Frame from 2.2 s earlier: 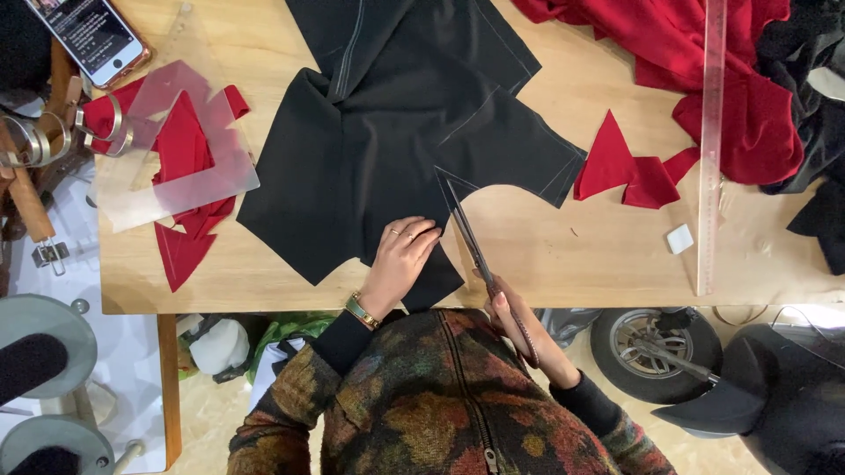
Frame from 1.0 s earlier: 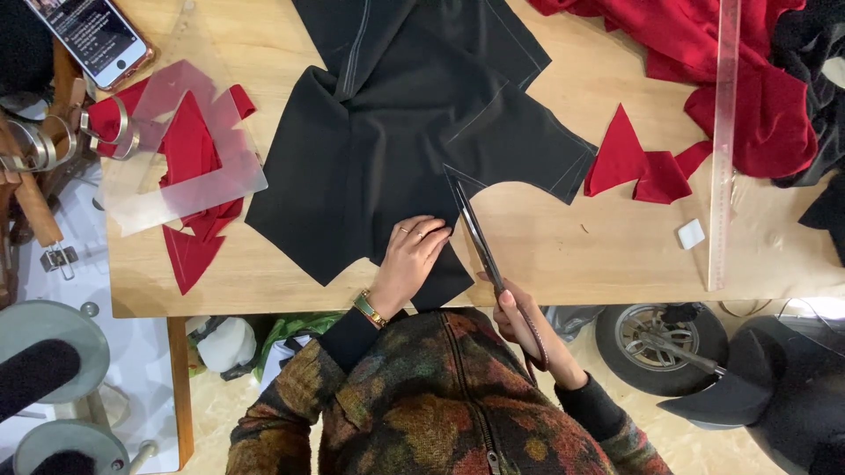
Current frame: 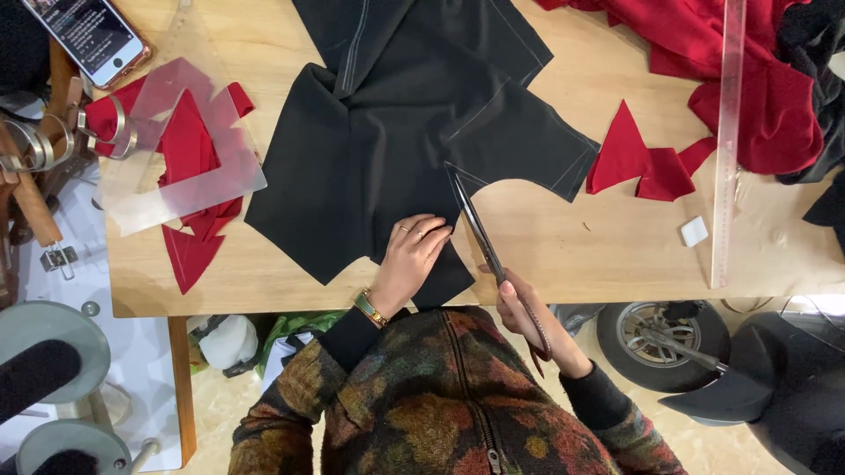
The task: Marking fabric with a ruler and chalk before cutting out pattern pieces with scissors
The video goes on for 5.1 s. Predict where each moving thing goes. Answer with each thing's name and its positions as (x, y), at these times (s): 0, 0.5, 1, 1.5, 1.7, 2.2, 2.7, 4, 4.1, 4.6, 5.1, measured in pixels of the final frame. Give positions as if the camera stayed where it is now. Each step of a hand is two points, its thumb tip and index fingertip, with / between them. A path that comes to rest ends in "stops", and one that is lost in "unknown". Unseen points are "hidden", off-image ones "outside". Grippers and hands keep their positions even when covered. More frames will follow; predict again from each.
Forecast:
large metal tailor's scissors: (498, 272) (546, 290) (571, 258) (565, 228) (566, 225) (564, 221) (562, 222) (562, 233) stops
left hand: (448, 235)/(452, 227) (455, 240)/(453, 216) (491, 242)/(477, 202) (492, 235)/(475, 199) stops
right hand: (506, 278)/(475, 283) (569, 304)/(526, 291) (595, 248)/(556, 272) (577, 241)/(546, 221) (574, 240)/(543, 216) (574, 230)/(540, 215) (568, 243)/(547, 214) (579, 241)/(550, 247) (579, 240)/(550, 246) (576, 238)/(555, 247) (564, 239)/(546, 243)

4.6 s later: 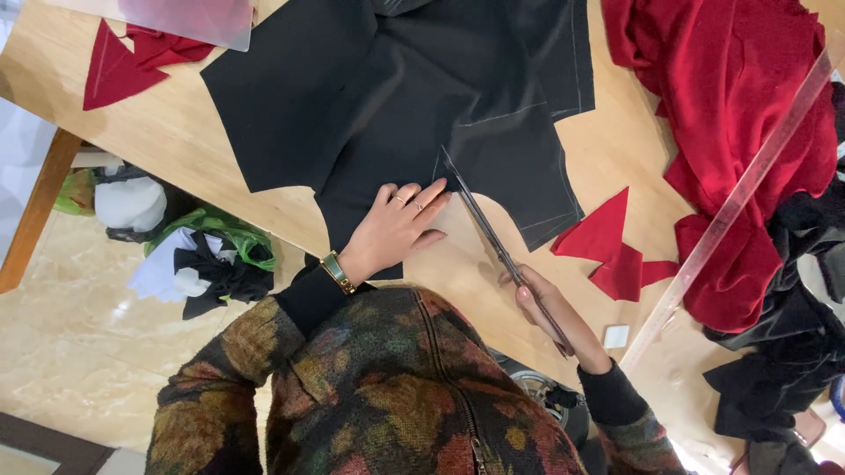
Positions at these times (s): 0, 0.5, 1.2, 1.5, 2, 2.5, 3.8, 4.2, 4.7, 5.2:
large metal tailor's scissors: (511, 268) (509, 264) (503, 262) (503, 262) (501, 262) (502, 262) (505, 301) (514, 281) (526, 260) (521, 260)
left hand: (448, 233)/(449, 194) (449, 232)/(450, 194) (448, 233)/(450, 195) (448, 233)/(454, 192) (448, 231)/(452, 191) (448, 232)/(452, 200) (420, 202)/(430, 168) (428, 219)/(438, 192) stops
right hand: (520, 281)/(497, 280) (510, 275)/(491, 271) (506, 271)/(486, 272) (504, 272)/(485, 269) (501, 270)/(485, 270) (509, 273)/(485, 274) (543, 318)/(481, 310) (542, 289)/(492, 288) (540, 265)/(501, 274) (533, 269)/(503, 267)

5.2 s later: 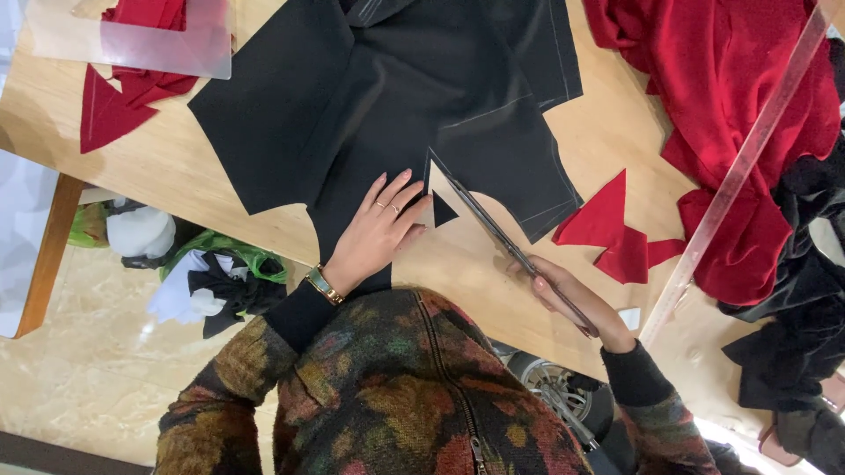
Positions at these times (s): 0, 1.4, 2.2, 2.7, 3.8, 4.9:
large metal tailor's scissors: (520, 259) (518, 260) (514, 258) (514, 256) (515, 256) (507, 281)
left hand: (428, 227)/(432, 198) (453, 196)/(440, 188) (445, 189)/(440, 194) (444, 192)/(440, 196) (443, 191)/(441, 197) (423, 196)/(417, 187)
right hand: (533, 268)/(504, 267) (527, 274)/(510, 272) (531, 267)/(506, 278) (531, 264)/(512, 278) (526, 259)/(518, 280) (518, 300)/(500, 293)

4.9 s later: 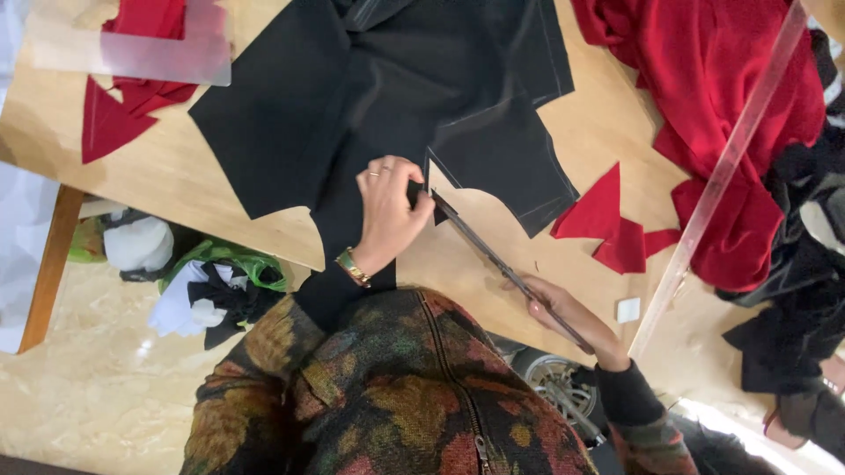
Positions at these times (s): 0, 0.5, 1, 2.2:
large metal tailor's scissors: (510, 273) (499, 309) (576, 269) (632, 239)
large chalk-marked black fabric piece: (396, 100) (396, 100) (396, 100) (421, 78)
small black triangular fabric scrap: (440, 215) (440, 215) (440, 215) (496, 218)
left hand: (422, 195)/(416, 186) (397, 179)/(402, 171) (375, 174)/(375, 162) outside
right hand: (521, 293)/(502, 287) (511, 329)/(473, 310) (545, 279)/(562, 282) (460, 241)/(486, 217)

